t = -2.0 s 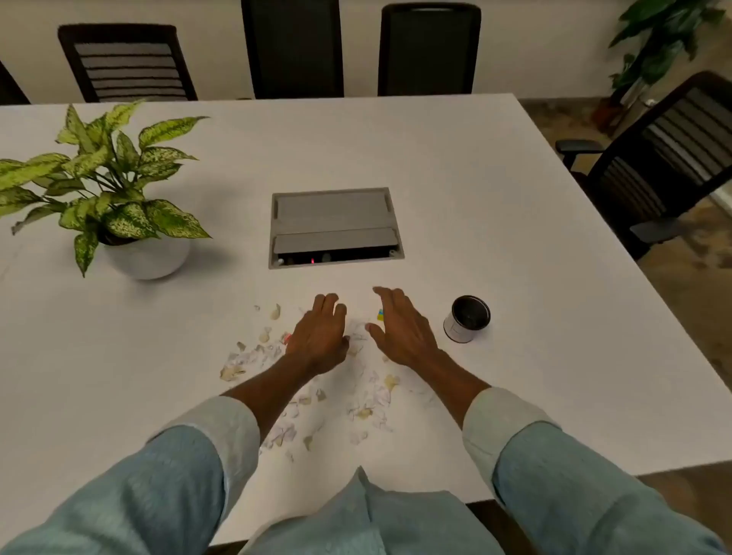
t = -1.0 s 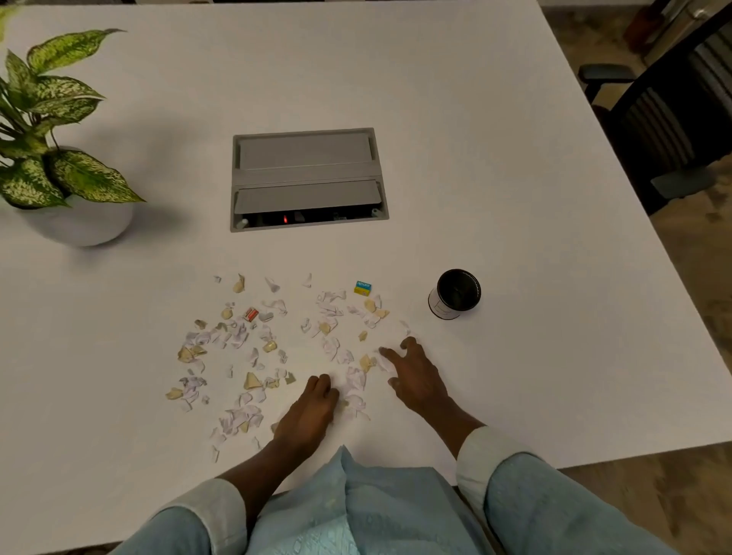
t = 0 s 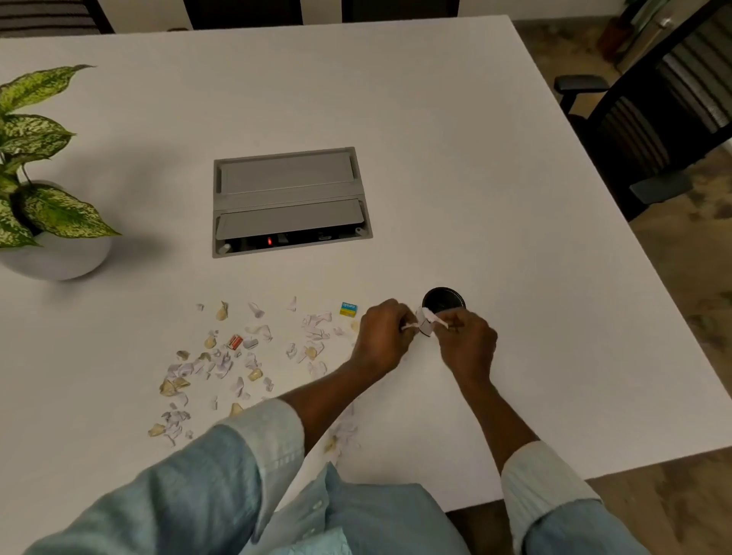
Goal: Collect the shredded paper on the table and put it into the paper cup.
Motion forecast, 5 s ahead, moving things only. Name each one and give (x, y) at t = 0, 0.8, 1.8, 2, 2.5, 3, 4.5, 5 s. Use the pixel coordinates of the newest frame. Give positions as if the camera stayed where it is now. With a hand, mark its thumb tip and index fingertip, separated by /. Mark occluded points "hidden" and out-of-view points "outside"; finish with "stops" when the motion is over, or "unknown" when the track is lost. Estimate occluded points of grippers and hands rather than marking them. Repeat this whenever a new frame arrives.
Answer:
bunch of white paper shreds: (409, 326) (438, 295) hidden hidden hidden hidden hidden hidden
bunch of white paper shreds: (435, 318) (456, 304) hidden hidden hidden hidden hidden hidden
bunch of white paper shreds: (310, 355) hidden hidden (318, 348) (329, 361) (390, 326) hidden hidden
bunch of white paper shreds: (396, 351) (396, 351) (396, 351) (390, 350) (376, 377) (412, 339) hidden hidden
left hand: (413, 327)/(409, 327) (427, 300)/(433, 300) (332, 372)/(314, 326) (326, 374)/(322, 344) (320, 371)/(329, 367) (394, 327)/(394, 324) (332, 360)/(308, 333) (336, 379)/(293, 330)
right hand: (433, 323)/(438, 320) (468, 315)/(460, 299) (378, 394)/(408, 342) (379, 384)/(389, 349) (380, 370)/(377, 371) (415, 341)/(417, 338) (381, 342)/(381, 329) (358, 342)/(349, 327)

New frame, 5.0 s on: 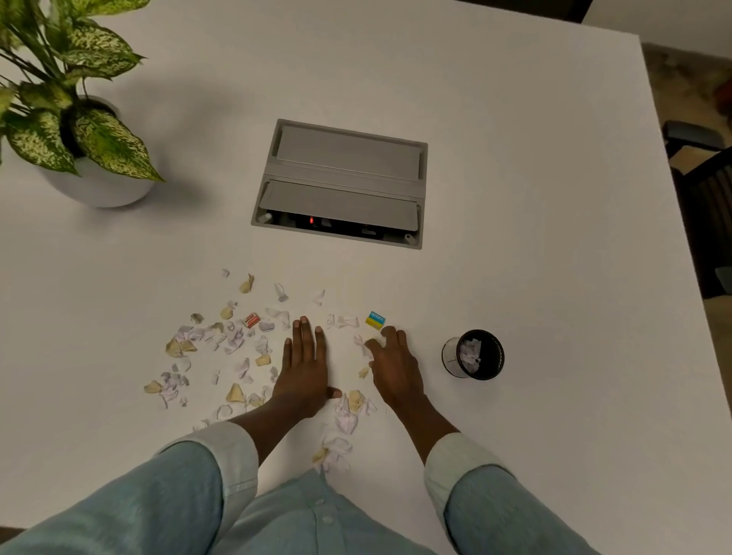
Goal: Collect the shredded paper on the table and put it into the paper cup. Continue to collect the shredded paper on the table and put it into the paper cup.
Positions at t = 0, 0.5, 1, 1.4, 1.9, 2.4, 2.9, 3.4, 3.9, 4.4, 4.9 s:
blue, green and yellow paper scrap: (375, 320) (375, 320) (375, 320) (375, 320) (370, 312) (345, 326) (386, 334) (431, 342) (479, 352) stops
bunch of tan and white paper shreds: (375, 344) (409, 358) (482, 354) hidden hidden hidden hidden hidden hidden hidden hidden
bunch of tan and white paper shreds: (326, 454) (326, 454) (326, 454) (326, 454) (326, 454) (326, 454) (326, 454) (326, 454) (326, 446) (326, 438) (322, 446)
bunch of tan and white paper shreds: (356, 400) (356, 400) (356, 400) (356, 400) (356, 400) (356, 400) (356, 400) (356, 400) (356, 400) (357, 409) (365, 421)
left hand: (343, 390)/(313, 327) (342, 391)/(313, 328) (321, 398)/(313, 328) (319, 397)/(313, 327) (314, 397)/(313, 327) (315, 395)/(313, 327) (317, 396)/(312, 326) (320, 396)/(313, 326) (344, 446)/(323, 379) (327, 458)/(326, 428) (315, 454)/(316, 458)
right hand: (377, 360)/(371, 340) (411, 362)/(406, 354) (476, 359)/(480, 349) (356, 375)/(389, 325) (354, 353)/(350, 303) (349, 337)/(341, 334) (385, 346)/(383, 341) (480, 359)/(476, 339) (402, 402)/(406, 372) (358, 437)/(347, 397) (376, 428)/(365, 420)

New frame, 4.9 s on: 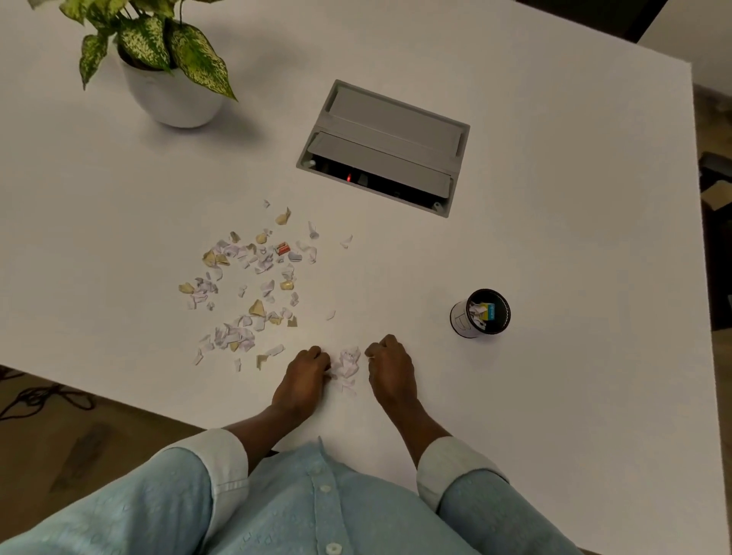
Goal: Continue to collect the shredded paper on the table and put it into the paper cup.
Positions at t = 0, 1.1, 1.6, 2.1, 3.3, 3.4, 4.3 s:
bunch of tan and white paper shreds: (328, 368) (490, 309) hidden hidden hidden hidden hidden
bunch of tan and white paper shreds: (371, 354) (493, 315) hidden hidden hidden hidden hidden
bunch of white paper shreds: (347, 362) (347, 362) (347, 362) (347, 362) (382, 331) (410, 317) (489, 309)
bunch of white paper shreds: (345, 382) (345, 382) (345, 382) (345, 382) (418, 341) (444, 328) (498, 313)
left hand: (321, 372)/(322, 375) (488, 314)/(482, 316) (433, 311)/(423, 314) (341, 368)/(334, 315) (372, 330)/(373, 332) (401, 316)/(401, 316) (451, 300)/(460, 296)
right hand: (381, 358)/(372, 352) (511, 323)/(507, 312) (462, 342)/(461, 333) (354, 400)/(379, 348) (413, 346)/(417, 337) (436, 333)/(443, 326) (510, 323)/(508, 308)

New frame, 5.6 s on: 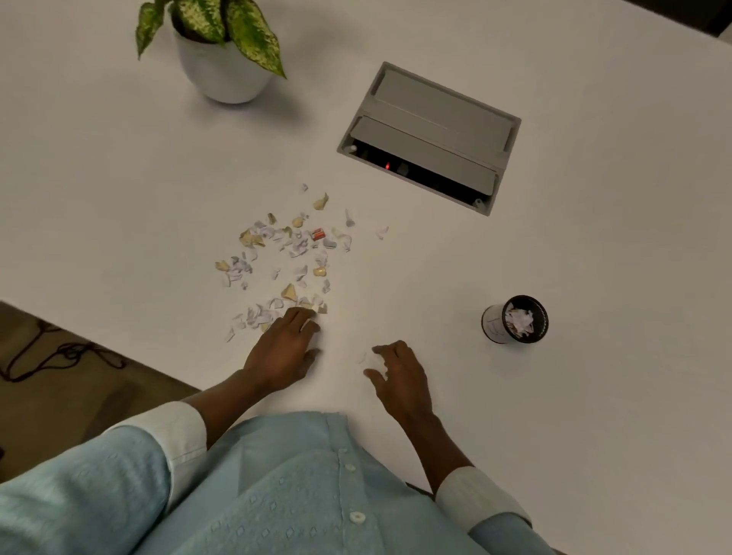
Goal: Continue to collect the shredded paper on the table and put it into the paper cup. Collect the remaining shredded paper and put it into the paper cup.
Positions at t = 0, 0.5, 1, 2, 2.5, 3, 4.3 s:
small white paper scrap: (366, 358) (364, 358) (439, 359) hidden hidden hidden hidden
bunch of white paper shreds: (258, 316) (258, 316) (258, 316) (258, 316) (258, 316) (271, 314) (423, 309)
bunch of tan and white paper shreds: hidden (312, 305) (312, 305) (312, 305) (312, 305) (301, 300) (469, 334)
left hand: (316, 352)/(313, 326) (304, 393)/(309, 331) (303, 394)/(309, 331) (289, 378)/(272, 330) (268, 361)/(240, 308) (264, 334)/(270, 316) (419, 313)/(423, 310)
right hand: (369, 370)/(376, 351) (372, 366)/(365, 366) (435, 358)/(437, 357) (407, 338)/(399, 329) (292, 365)/(327, 305) (292, 332)/(284, 287) (461, 332)/(468, 332)

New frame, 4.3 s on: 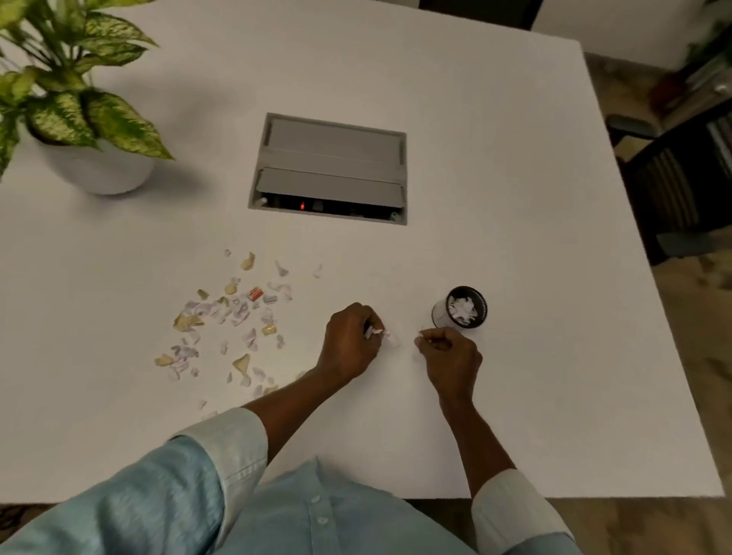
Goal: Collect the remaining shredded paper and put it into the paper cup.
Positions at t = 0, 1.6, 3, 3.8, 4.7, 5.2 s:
bunch of white paper shreds: hidden (417, 338) (434, 320) hidden hidden hidden
small white paper scrap: hidden (423, 309) (423, 309) (415, 309) (437, 305) (465, 306)
left hand: (374, 338)/(376, 334) (359, 375)/(358, 307) (356, 381)/(358, 307) (354, 380)/(357, 307) (355, 378)/(356, 305) (335, 374)/(345, 313)
right hand: (417, 341)/(422, 338) (428, 354)/(437, 336) (434, 329)/(430, 325) (415, 328)/(407, 311) (443, 309)/(432, 301) (469, 310)/(470, 299)

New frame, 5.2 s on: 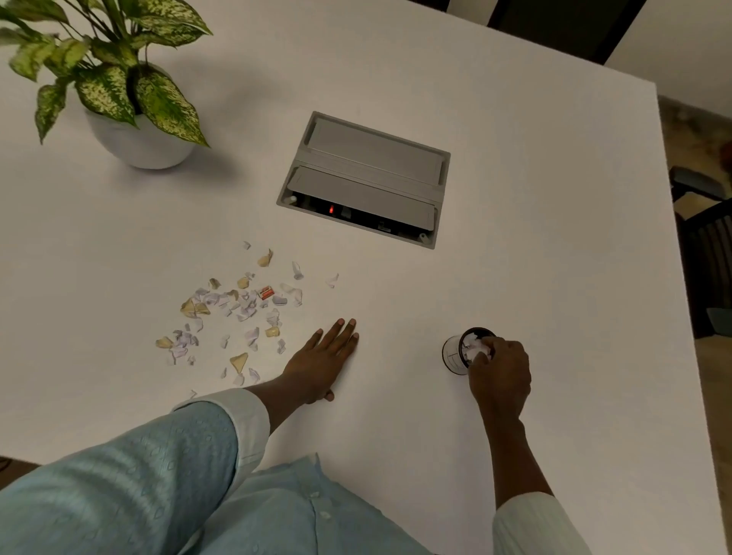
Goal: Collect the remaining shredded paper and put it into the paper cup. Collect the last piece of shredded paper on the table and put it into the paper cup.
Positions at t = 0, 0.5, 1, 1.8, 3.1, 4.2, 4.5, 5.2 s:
bunch of tan and white paper shreds: (177, 343) (177, 343) (177, 343) (177, 343) (208, 369) (474, 348) (486, 348) hidden
bunch of tan and white paper shreds: hidden (246, 383) (246, 383) (246, 383) (244, 380) (492, 359) (504, 357) hidden
left hand: (330, 392)/(352, 330) (320, 390)/(346, 332) (309, 410)/(322, 362) (196, 430)/(145, 370) (191, 377)/(202, 373) (474, 356)/(473, 349) (479, 350)/(483, 348) (352, 340)/(361, 338)
right hand: (483, 356)/(486, 344) (445, 348)/(466, 346) (445, 358)/(455, 348) (245, 411)/(264, 352) (241, 381)/(242, 375) (487, 362)/(493, 357) (502, 363)/(503, 350) (408, 376)/(399, 369)

